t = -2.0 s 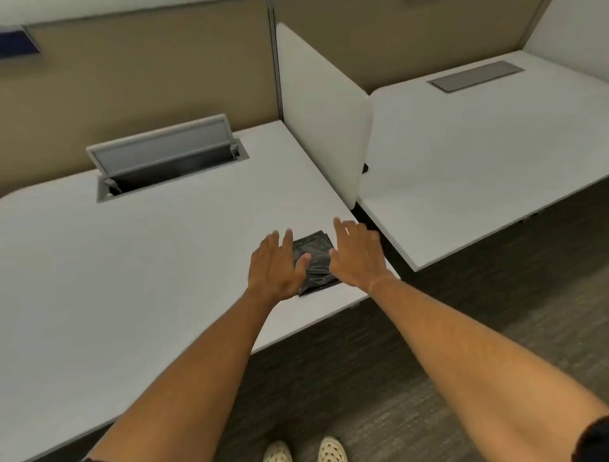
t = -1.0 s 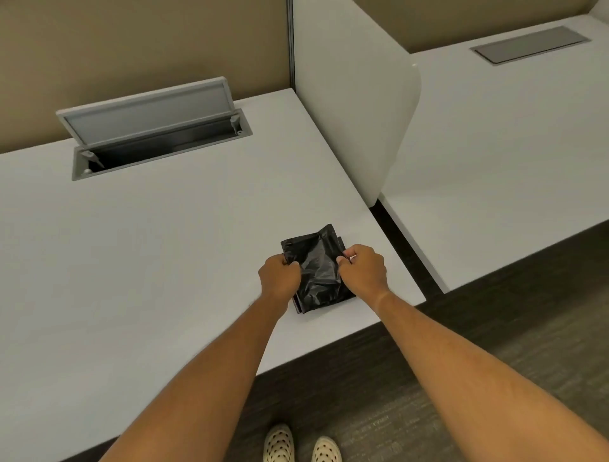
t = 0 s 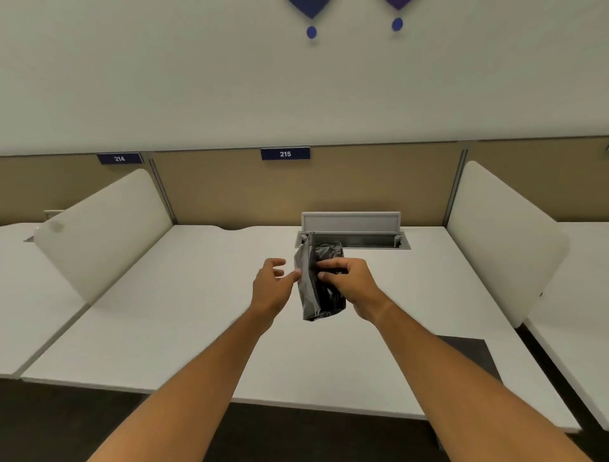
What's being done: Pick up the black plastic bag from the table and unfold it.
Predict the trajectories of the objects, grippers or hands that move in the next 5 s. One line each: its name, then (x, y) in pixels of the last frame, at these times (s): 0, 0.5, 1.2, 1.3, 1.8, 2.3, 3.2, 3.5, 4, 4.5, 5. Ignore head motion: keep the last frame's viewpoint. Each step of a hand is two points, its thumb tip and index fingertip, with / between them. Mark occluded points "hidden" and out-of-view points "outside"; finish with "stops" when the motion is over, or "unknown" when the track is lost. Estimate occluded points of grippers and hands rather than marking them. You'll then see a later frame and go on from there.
black plastic bag: (320, 279) (246, 286) (283, 300) (286, 296) (278, 311) (282, 335) (266, 304) (261, 302) (223, 306) (210, 304) (214, 329)
left hand: (300, 267)/(287, 264) (210, 272)/(212, 275) (290, 256)/(291, 263) (293, 256)/(291, 262) (260, 264)/(262, 275) (172, 394)/(173, 394) (249, 250)/(243, 258) (208, 247)/(214, 247) (217, 221)/(215, 225) (179, 236)/(174, 238) (208, 278)/(213, 272)
right hand: (321, 277)/(316, 267) (284, 274)/(308, 251) (296, 257)/(292, 269) (300, 258)/(293, 266) (326, 262)/(321, 270) (357, 243)/(351, 248) (311, 250)/(312, 256) (348, 260)/(343, 263) (259, 279)/(268, 265) (270, 272)/(268, 267) (237, 277)/(230, 265)

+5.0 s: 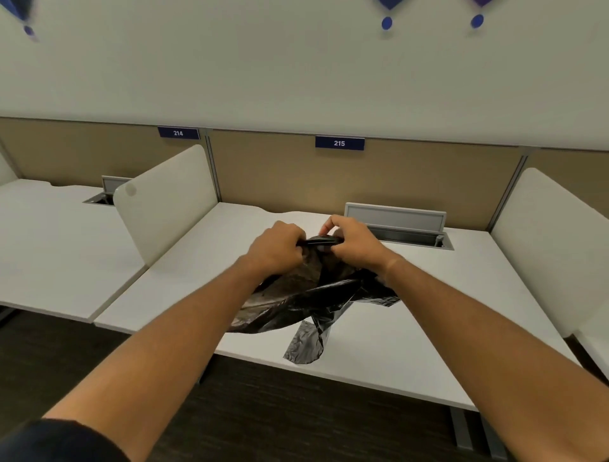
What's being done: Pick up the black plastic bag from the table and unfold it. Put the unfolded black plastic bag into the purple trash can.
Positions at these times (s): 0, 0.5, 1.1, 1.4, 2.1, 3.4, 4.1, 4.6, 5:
black plastic bag: (309, 293) (321, 300) (241, 330) (189, 397) outside outside outside outside outside
left hand: (301, 248)/(302, 244) (229, 231)/(234, 226) (118, 308)/(136, 299) (74, 376)/(82, 386) outside outside outside outside outside
right hand: (327, 250)/(322, 238) (380, 304)/(375, 288) (265, 289)/(271, 295) (213, 325)/(216, 333) outside outside outside outside outside

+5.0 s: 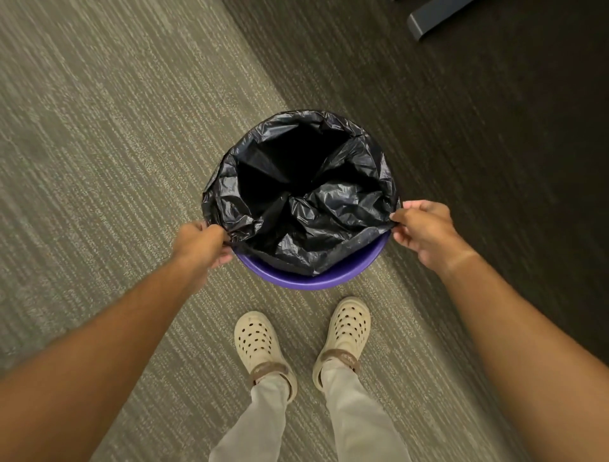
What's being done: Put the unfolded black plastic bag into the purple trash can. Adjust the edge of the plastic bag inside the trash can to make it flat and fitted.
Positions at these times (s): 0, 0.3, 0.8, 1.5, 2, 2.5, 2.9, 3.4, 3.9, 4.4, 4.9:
black plastic bag: (302, 192) (306, 197) (309, 199) (306, 196) (305, 197) (305, 196) (310, 199) (310, 199) (304, 198) (321, 199) (322, 198)
left hand: (220, 238)/(219, 232) (228, 253)/(228, 244) (240, 273)/(238, 263) (232, 262)/(220, 261) (213, 202)/(223, 204) (220, 161)/(216, 157) (216, 159)/(226, 169) (253, 136)/(241, 137) (258, 141)/(239, 123) (248, 152)/(247, 123) (245, 151)/(244, 119)
right hand: (392, 216)/(400, 208) (394, 240)/(398, 232) (389, 267)/(387, 250) (399, 239)/(399, 229) (406, 182)/(388, 190) (375, 137)/(380, 136) (368, 120)/(365, 145) (343, 118)/(355, 127) (334, 125)/(343, 109) (287, 215)/(294, 195) (288, 207)/(299, 191)

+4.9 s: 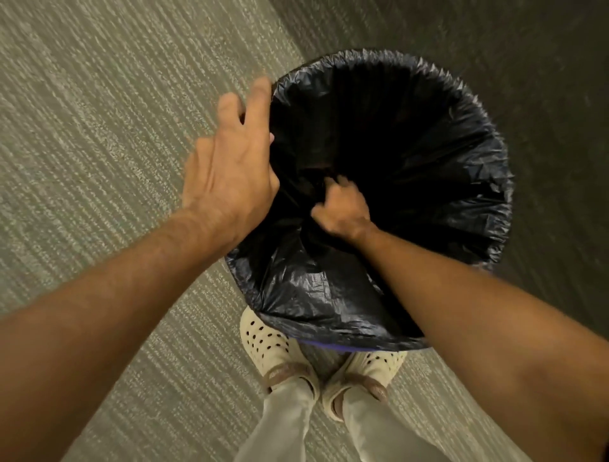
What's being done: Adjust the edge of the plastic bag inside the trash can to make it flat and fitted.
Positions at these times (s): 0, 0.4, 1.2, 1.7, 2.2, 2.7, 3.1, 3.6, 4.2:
black plastic bag: (371, 198) (367, 197) (341, 204) (339, 203) (345, 197) (378, 213) (367, 209) (365, 201) (370, 206)
left hand: (261, 130)/(258, 69) (342, 213)/(351, 173) (339, 261)/(326, 245) (322, 232)/(309, 191) (324, 263)/(310, 235) (329, 330)/(314, 314) (320, 357)/(292, 326) (315, 351)/(313, 304) (219, 223)/(238, 217)
right hand: (313, 206)/(325, 181) (320, 236)/(321, 197) (344, 183)/(341, 172) (345, 248)/(346, 209) (327, 271)/(332, 246) (402, 305)/(391, 287) (396, 331)/(419, 326) (392, 323)/(397, 292) (524, 218)/(495, 226)

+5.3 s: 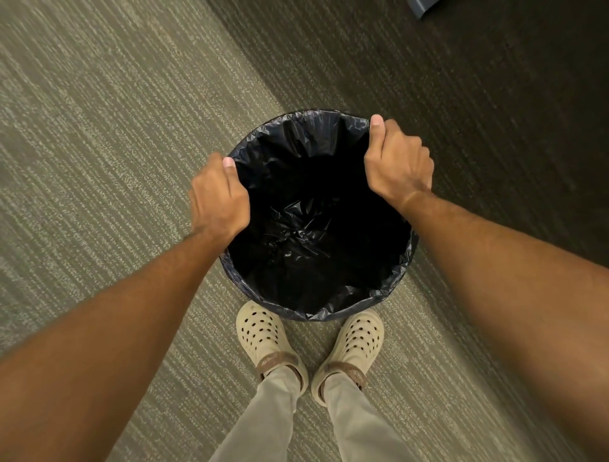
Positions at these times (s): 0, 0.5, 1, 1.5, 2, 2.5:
black plastic bag: (318, 214) (317, 218) (379, 161) (496, 58) (511, 51) (540, 40)
purple trash can: (318, 215) (316, 219) (378, 163) (493, 61) (509, 53) (539, 41)
left hand: (225, 156)/(231, 172) (233, 249)/(209, 220) (288, 196)/(284, 170) (404, 78)/(378, 63) (426, 61)/(402, 50) (477, 37)/outside
right hand: (380, 117)/(381, 138) (391, 259)/(418, 246) (434, 231)/(460, 215) (530, 142)/(550, 123) (545, 130)/(559, 115) (578, 98)/outside

